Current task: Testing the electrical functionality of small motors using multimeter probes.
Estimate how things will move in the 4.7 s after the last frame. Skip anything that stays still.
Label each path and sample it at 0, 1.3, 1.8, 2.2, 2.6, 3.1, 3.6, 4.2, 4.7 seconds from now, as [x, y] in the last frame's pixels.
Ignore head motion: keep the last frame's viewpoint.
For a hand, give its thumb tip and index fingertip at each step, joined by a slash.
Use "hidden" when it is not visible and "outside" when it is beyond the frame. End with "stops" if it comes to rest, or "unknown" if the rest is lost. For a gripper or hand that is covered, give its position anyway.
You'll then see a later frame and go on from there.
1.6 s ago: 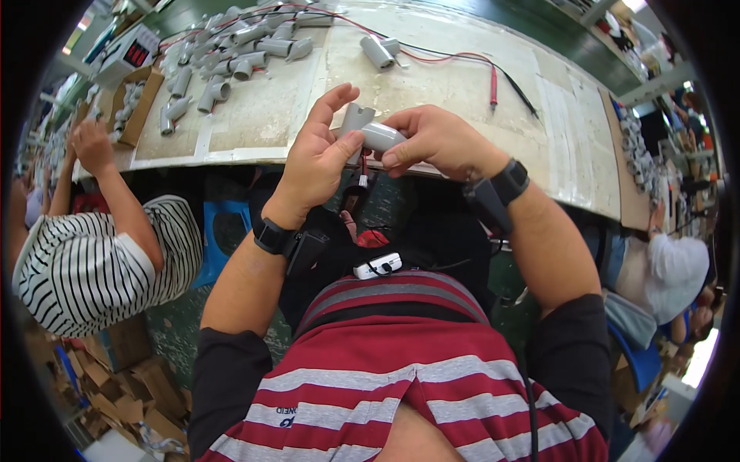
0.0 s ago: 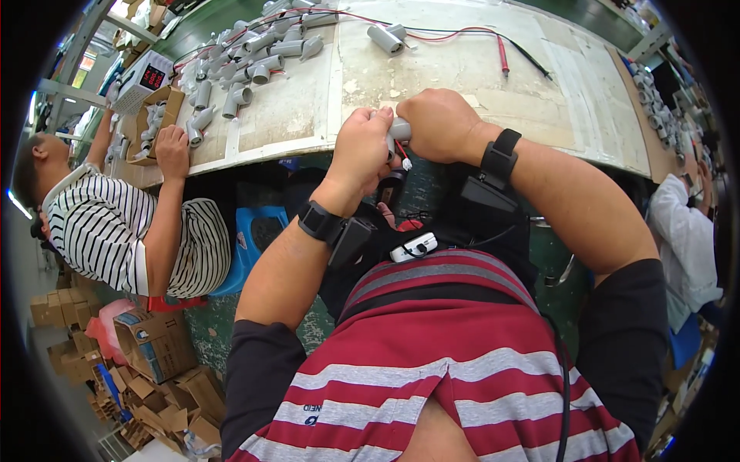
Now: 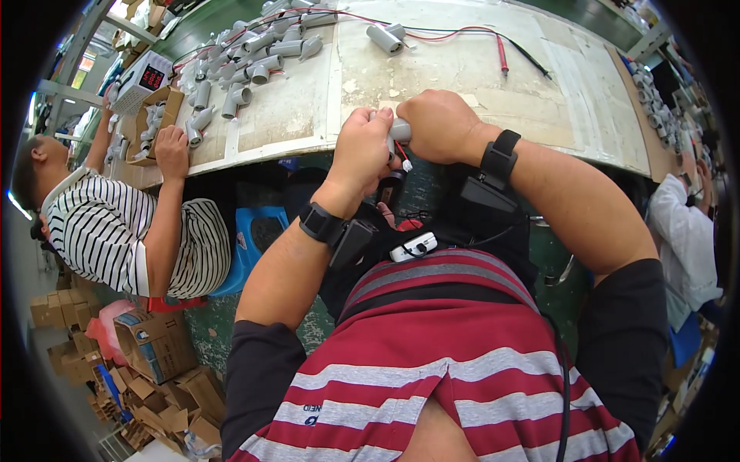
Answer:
gray motor housing with tapered cap: [394, 131] [237, 139] [217, 127] stops
gray T-shaped motor housing: hidden hidden hidden [220, 73] [265, 80] [287, 107] [300, 97] [331, 101] [332, 102]
gray tapered plastic cap: [311, 47] [311, 47] [311, 47] [311, 47] [307, 51] [295, 67] [358, 69] [369, 65] [369, 80]
left hand: [388, 109]/[394, 118] [236, 130]/[235, 125] [211, 123]/[203, 124] [223, 72]/[218, 64] [269, 90]/[259, 78] [283, 114]/[270, 100] [287, 100]/[291, 84] [337, 102]/[335, 86] [345, 113]/[337, 95]
right hand: [416, 134]/[415, 128] [384, 121]/[379, 106] [285, 102]/[275, 89] [266, 111]/[248, 100] [321, 53]/[310, 46] [307, 62]/[302, 61] [353, 69]/[347, 65] [377, 54]/[363, 51] [371, 85]/[361, 70]

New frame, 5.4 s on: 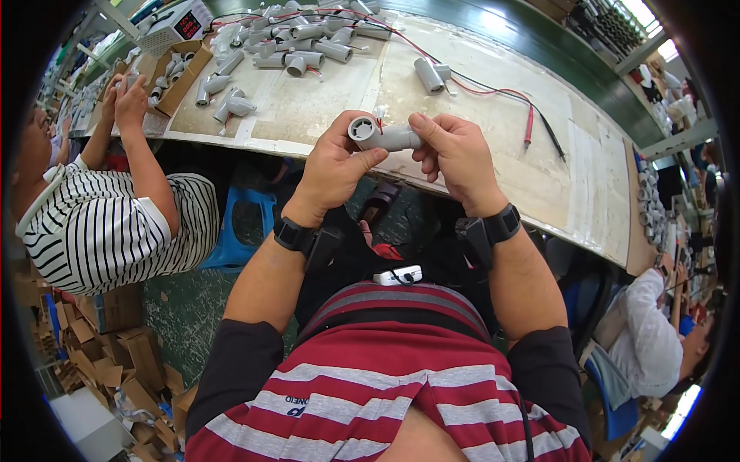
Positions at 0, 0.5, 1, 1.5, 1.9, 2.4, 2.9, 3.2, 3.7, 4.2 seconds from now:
gray T-shaped motor housing: [370, 133] [375, 139] [378, 153] [369, 156] [369, 159] [381, 161] [385, 157] [330, 134] [264, 100] [255, 96]
gray tapered plastic cap: [410, 137] [410, 145] [418, 153] [409, 162] [410, 166] [414, 177] [410, 172] [355, 138] [283, 103] [277, 96]
left hand: [384, 153]/[380, 125] [386, 158]/[380, 130] [390, 152]/[390, 145] [375, 137]/[381, 144] [377, 142]/[382, 149] [394, 149]/[392, 155] [404, 153]/[393, 158] [341, 120]/[327, 139] [282, 102]/[261, 86] [309, 171]/[304, 160]
right hand: [414, 116]/[415, 137] [411, 118]/[410, 143] [410, 137]/[408, 154] [398, 173]/[397, 150] [399, 178]/[400, 160] [406, 190]/[405, 167] [399, 180]/[405, 164] [411, 163]/[414, 143] [420, 159]/[423, 150] [421, 160]/[424, 155]

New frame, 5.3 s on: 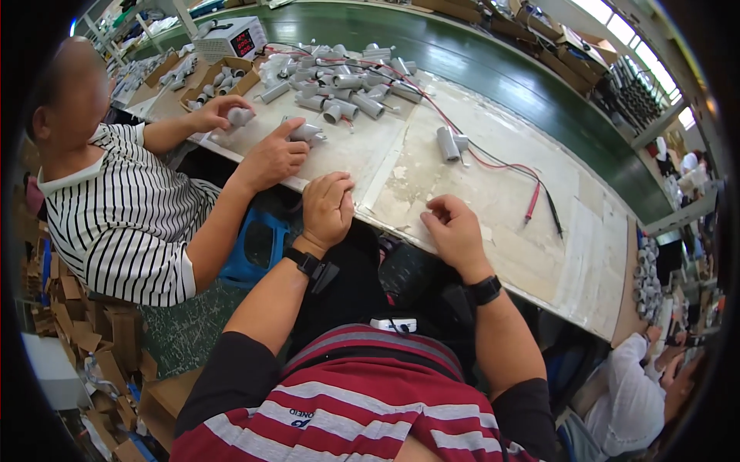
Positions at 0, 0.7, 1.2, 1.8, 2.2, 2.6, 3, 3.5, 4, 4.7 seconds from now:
gray T-shaped motor housing: [450, 143] [450, 143] [450, 143] [450, 143] [450, 143] [450, 143] [450, 143] [445, 155] [454, 186] [437, 212]
gray tapered plastic cap: hidden hidden hidden hidden [245, 57] [413, 139] [433, 166] [502, 205] [492, 199] [472, 219]
gray tapered plastic cap: hidden hidden hidden hidden hidden [399, 112] [416, 115] [436, 120] [437, 141] [437, 141]
left hand: [348, 194]/[351, 185] [283, 110]/[278, 104] [236, 79]/[231, 68] [241, 89]/[244, 80] [246, 68]/[249, 52] [401, 149]/[411, 134] [423, 181]/[433, 159] [441, 159]/[436, 133] [456, 174]/[462, 168] [451, 196]/[452, 195]
right hand: [426, 212]/[433, 203] [426, 173]/[432, 139] [431, 179]/[433, 154] [429, 179]/[431, 161] [427, 175]/[431, 159] [431, 152]/[442, 146] [445, 181]/[453, 170] [492, 209]/[494, 190] [480, 209]/[487, 182] [466, 224]/[470, 202]

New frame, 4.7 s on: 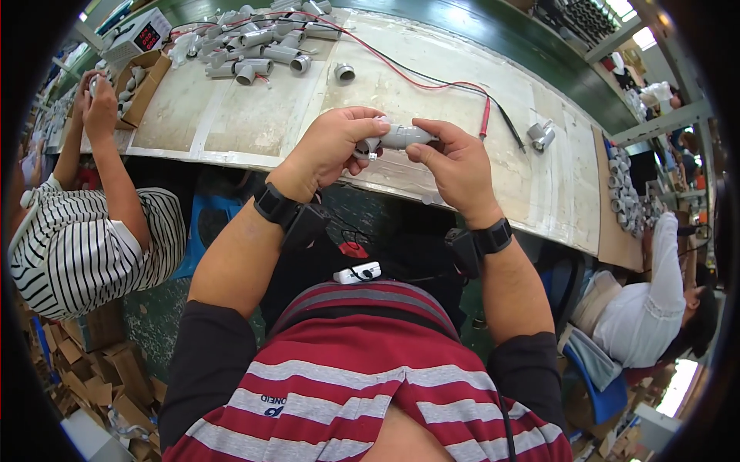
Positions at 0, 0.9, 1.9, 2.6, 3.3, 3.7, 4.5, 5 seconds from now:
gray T-shaped motor housing: [370, 140] [375, 151] hidden [207, 109] stops
gray tapered plastic cap: [410, 137] [388, 158] hidden [223, 101] stops
gray tapered plastic cap: [345, 73] [345, 73] [346, 50] [392, 107] [374, 114] [381, 123] [368, 132] [356, 147]
gray T-shaped motor housing: [251, 69] [251, 69] [262, 65] [302, 88] [338, 116] [347, 125] [344, 131] [341, 139]
gray tapered plastic cap: hidden [335, 140] [357, 81] stops
left hand: [385, 122]/[388, 122] [387, 138]/[381, 144] [263, 62]/[260, 49] [302, 51]/[310, 71] [338, 90]/[330, 92] [339, 90]/[335, 106] [345, 91]/[339, 112] [351, 106]/[340, 126]
right hand: [410, 149]/[410, 124] [399, 152]/[405, 149] [366, 60]/[354, 51] [399, 118]/[398, 101] [389, 102]/[382, 107] [388, 112]/[382, 117] [371, 124]/[369, 115] [367, 145]/[364, 125]

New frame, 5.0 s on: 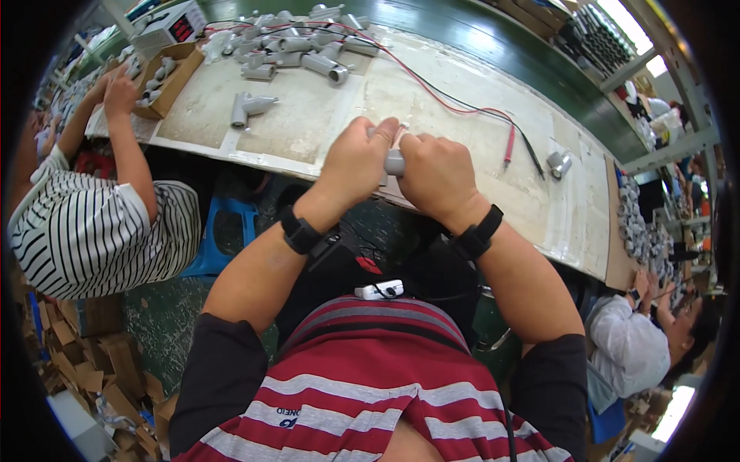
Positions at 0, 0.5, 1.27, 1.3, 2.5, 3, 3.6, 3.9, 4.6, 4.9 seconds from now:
gray tapered plastic cap: [399, 163] [321, 128] [302, 118] stops
gray T-shaped motor housing: [382, 154] [301, 113] hidden hidden [281, 109] stops
gray T-shaped motor housing: [325, 66] [325, 66] [336, 63] [337, 63] [388, 142] [390, 146] [384, 163] [360, 156] [335, 124] [335, 124]
gray tapered plastic cap: hidden hidden [399, 58] [406, 55] [426, 153] [424, 161] [401, 171] [380, 167] [360, 134] [360, 134]
left hand: [394, 123]/[379, 141] [322, 97]/[303, 106] [330, 68]/[335, 53] [330, 70]/[335, 55] [380, 115]/[396, 145] [392, 138]/[393, 146] [384, 143]/[397, 166] [366, 144]/[361, 156] [294, 43]/[284, 33] [299, 45]/[291, 30]
right hand: [404, 162]/[402, 143] [365, 131]/[362, 113] [392, 69]/[397, 56] [400, 65]/[405, 53] [418, 169]/[421, 138] [434, 148]/[416, 163] [397, 179]/[407, 161] [376, 179]/[380, 162] [379, 106]/[390, 81] [388, 108]/[395, 87]

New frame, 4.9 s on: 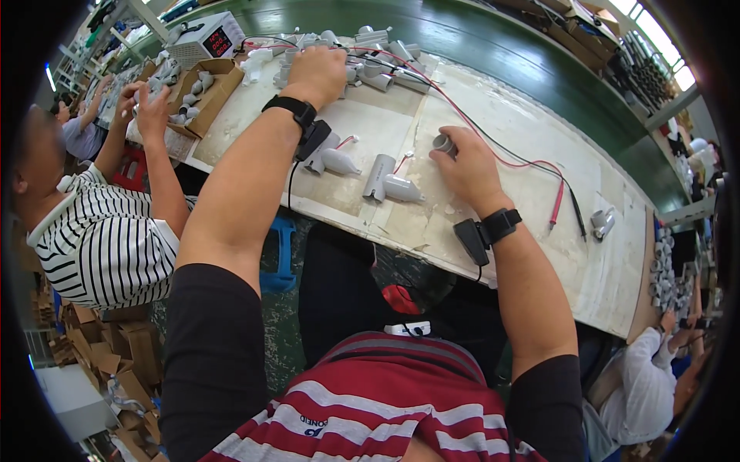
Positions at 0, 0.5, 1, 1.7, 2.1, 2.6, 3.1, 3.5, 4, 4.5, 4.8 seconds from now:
gray tapered plastic cap: [445, 144] [459, 177] [472, 222] [468, 226] [459, 237] [455, 253] [449, 253] [454, 253] [444, 250] [446, 260] [452, 258]
gray T-shaped motor housing: [330, 64] [384, 150] [420, 210] [422, 230] [412, 228] [416, 239] [414, 244] [417, 246] [400, 238] [408, 246] [409, 249]
left hand: [342, 73]/[333, 56] [362, 139]/[387, 143] [414, 187]/[439, 183] [429, 258]/[436, 199] [431, 255]/[427, 223] [433, 258]/[426, 235] [436, 253]/[429, 242] [434, 239]/[430, 236] [406, 208]/[413, 237] [419, 218]/[424, 247] [420, 223]/[426, 249]
right hand: [435, 154]/[443, 131] [449, 200]/[454, 153] [467, 244]/[471, 210] [455, 239]/[451, 217] [444, 256]/[445, 230] [440, 266]/[439, 243] [432, 272]/[435, 245] [437, 268]/[439, 240] [443, 271]/[437, 240] [440, 283]/[438, 251] [447, 281]/[450, 251]

